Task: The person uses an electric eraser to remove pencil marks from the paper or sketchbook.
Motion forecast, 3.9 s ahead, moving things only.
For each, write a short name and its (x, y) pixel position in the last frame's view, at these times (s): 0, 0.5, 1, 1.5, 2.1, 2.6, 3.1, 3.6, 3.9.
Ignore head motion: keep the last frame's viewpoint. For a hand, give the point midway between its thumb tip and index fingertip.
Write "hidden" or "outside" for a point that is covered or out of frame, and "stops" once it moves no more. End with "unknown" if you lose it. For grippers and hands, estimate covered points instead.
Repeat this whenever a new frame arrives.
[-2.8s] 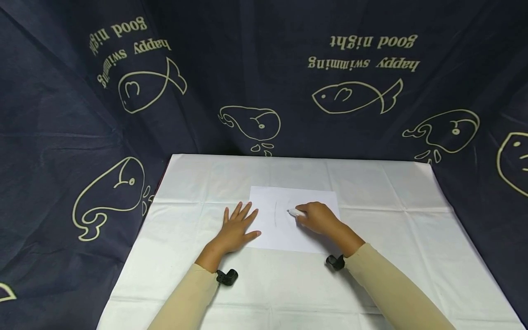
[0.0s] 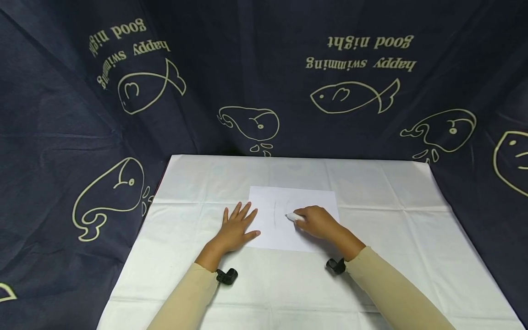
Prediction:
white electric eraser: (295, 217) (295, 216) (295, 217) (295, 219) (295, 218) (295, 219) (296, 221) (299, 224) (302, 226)
right hand: (300, 218) (300, 218) (300, 218) (300, 220) (301, 219) (301, 220) (301, 223) (305, 226) (308, 227)

